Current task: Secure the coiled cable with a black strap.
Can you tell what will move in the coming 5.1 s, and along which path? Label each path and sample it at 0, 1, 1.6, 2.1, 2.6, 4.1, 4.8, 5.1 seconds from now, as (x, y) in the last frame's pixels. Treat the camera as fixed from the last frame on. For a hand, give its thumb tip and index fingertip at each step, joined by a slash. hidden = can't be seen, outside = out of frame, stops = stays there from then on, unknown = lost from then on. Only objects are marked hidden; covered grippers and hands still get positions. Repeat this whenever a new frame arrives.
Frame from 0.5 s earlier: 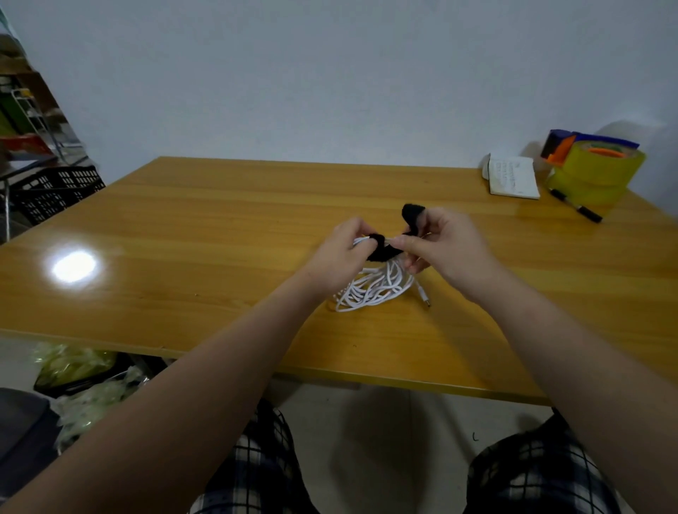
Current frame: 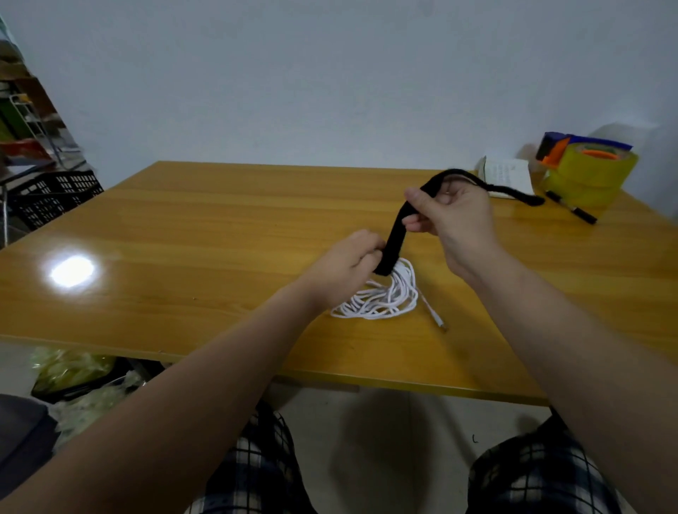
coiled white cable: (381, 293) (377, 293) (379, 290) (375, 287) (368, 287) (396, 280) (385, 284) (386, 283)
black strap: (422, 199) (385, 260) (382, 270) (382, 261) (379, 262) (397, 245) (390, 257) (390, 256)
left hand: (379, 252)/(384, 261) (390, 246)/(370, 240) (386, 260)/(377, 258) (381, 247)/(371, 258) (378, 246)/(370, 261) (400, 254)/(399, 221) (387, 253)/(383, 239) (388, 251)/(383, 236)
right hand: (405, 190)/(420, 197) (383, 274)/(364, 241) (383, 278)/(379, 247) (384, 272)/(372, 231) (386, 270)/(377, 259) (395, 221)/(404, 218) (386, 273)/(375, 255) (390, 276)/(384, 233)

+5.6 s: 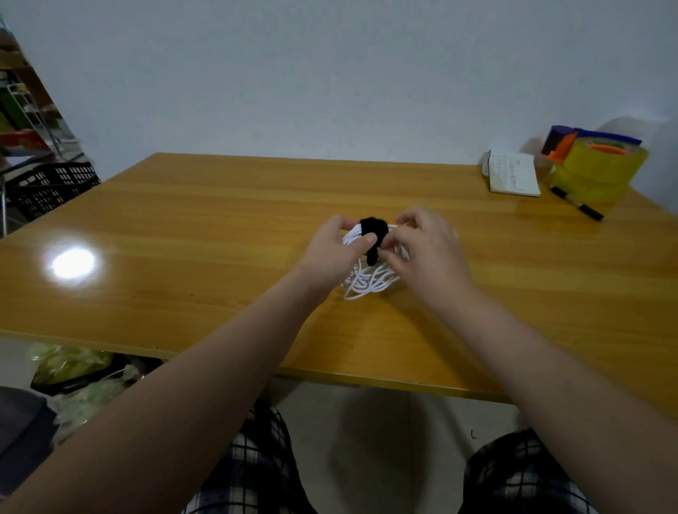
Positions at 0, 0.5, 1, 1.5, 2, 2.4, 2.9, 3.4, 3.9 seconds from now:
coiled white cable: (372, 267) (372, 265) (361, 280) (364, 274) (339, 257) (394, 272) (379, 277) (369, 288) (386, 300)
black strap: (374, 233) (377, 233) (371, 243) (377, 250) (342, 249) (405, 229) (381, 242) (378, 252) (390, 269)
left hand: (374, 233)/(363, 229) (377, 230)/(364, 225) (379, 245)/(354, 258) (372, 237)/(368, 248) (339, 228)/(334, 238) (385, 243)/(401, 225) (379, 241)/(386, 240) (376, 247)/(365, 248) (388, 267)/(375, 248)
right hand: (381, 250)/(384, 243) (372, 260)/(368, 248) (363, 262)/(378, 266) (376, 275)/(377, 268) (361, 273)/(360, 271) (419, 196)/(416, 185) (387, 217)/(386, 221) (372, 259)/(360, 228) (382, 204)/(375, 270)

